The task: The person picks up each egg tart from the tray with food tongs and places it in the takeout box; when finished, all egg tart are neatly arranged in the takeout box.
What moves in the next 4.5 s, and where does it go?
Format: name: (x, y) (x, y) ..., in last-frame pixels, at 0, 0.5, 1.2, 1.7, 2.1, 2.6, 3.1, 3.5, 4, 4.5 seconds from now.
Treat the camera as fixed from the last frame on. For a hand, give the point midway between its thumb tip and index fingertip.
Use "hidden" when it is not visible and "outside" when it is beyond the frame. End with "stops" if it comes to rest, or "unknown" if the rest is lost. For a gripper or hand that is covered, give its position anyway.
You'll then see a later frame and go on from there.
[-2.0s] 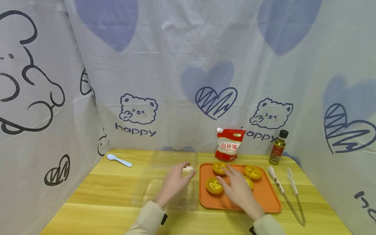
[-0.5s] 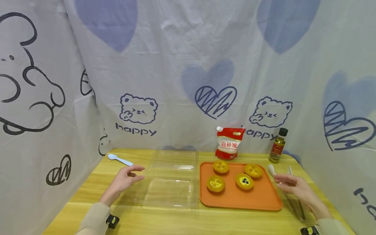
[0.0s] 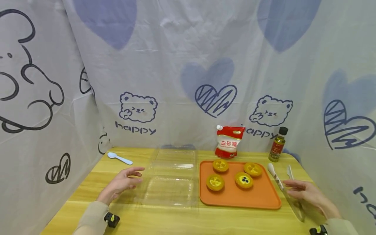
white-tipped metal food tongs: (288, 192) (288, 192) (288, 189) (286, 183) (281, 177) (275, 176) (275, 176) (274, 178) stops
right hand: (279, 183) (283, 187) (281, 189) (279, 184) (274, 179) (272, 175) (274, 176) (275, 178) (274, 179) (273, 180)

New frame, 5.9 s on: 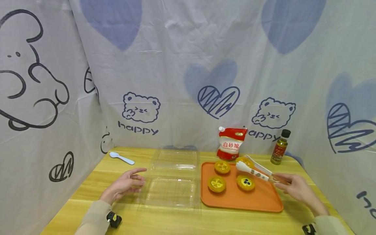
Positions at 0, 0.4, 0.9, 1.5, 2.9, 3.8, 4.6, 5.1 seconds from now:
white-tipped metal food tongs: (267, 175) (258, 174) (246, 175) (233, 175) (203, 178) (190, 180) (182, 179) (181, 180)
egg tart with yellow fruit pieces: (245, 164) (236, 163) (223, 164) (211, 164) (182, 172) (169, 177) (161, 179) (159, 182)
right hand: (267, 176) (258, 176) (248, 175) (235, 175) (208, 177) (195, 177) (186, 175) (185, 177)

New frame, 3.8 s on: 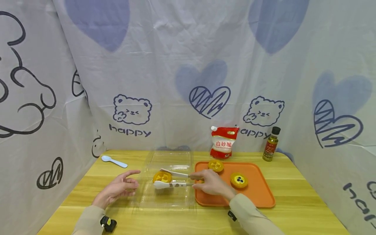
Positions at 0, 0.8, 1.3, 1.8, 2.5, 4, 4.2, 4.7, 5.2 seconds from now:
white-tipped metal food tongs: (184, 180) (176, 180) (175, 181) (176, 179) (176, 180) (179, 179) (183, 177) (195, 178) (213, 174)
egg tart with yellow fruit pieces: (162, 178) (154, 181) stops
right hand: (189, 177) (180, 176) (179, 178) (180, 176) (180, 176) (185, 176) (189, 175) (199, 176) (216, 173)

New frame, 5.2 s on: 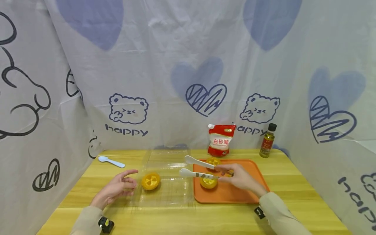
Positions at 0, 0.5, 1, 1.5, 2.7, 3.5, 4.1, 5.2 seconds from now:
white-tipped metal food tongs: (210, 172) (226, 171) (238, 172) (250, 175) (260, 178) (260, 181) (257, 178) (239, 172)
egg tart with blueberries: (237, 178) (237, 178) (237, 178) (237, 178) (237, 178) (236, 177) (234, 174) (215, 165)
right hand: (213, 171) (228, 170) (238, 172) (250, 174) (261, 176) (261, 180) (258, 177) (240, 171)

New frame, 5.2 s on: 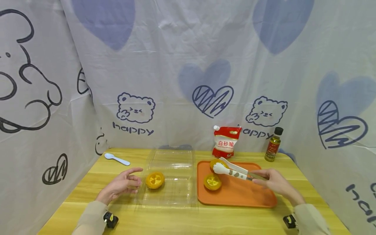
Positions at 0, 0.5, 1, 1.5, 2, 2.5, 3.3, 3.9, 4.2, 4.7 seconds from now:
white-tipped metal food tongs: (244, 174) (237, 173) (225, 175) (214, 178) (203, 184) (196, 186) (187, 189) (187, 187) (191, 185) (188, 187)
egg tart with blueberries: (220, 166) (213, 165) (201, 166) (190, 171) (179, 180) (172, 186) (165, 194) (163, 194) (163, 194) (159, 195)
right hand: (245, 173) (238, 173) (228, 174) (217, 177) (207, 182) (201, 184) (192, 184) stops

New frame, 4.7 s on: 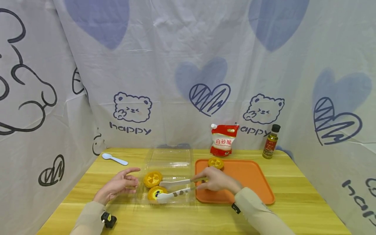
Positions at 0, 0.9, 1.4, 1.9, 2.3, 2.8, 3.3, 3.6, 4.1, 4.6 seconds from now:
white-tipped metal food tongs: (186, 186) (186, 185) (193, 183) (201, 178) (209, 175) (219, 173) (225, 176) (229, 177) (234, 180) (234, 182)
right hand: (192, 181) (191, 181) (197, 180) (205, 176) (212, 172) (222, 171) (228, 174) (231, 174) (236, 176) (236, 179)

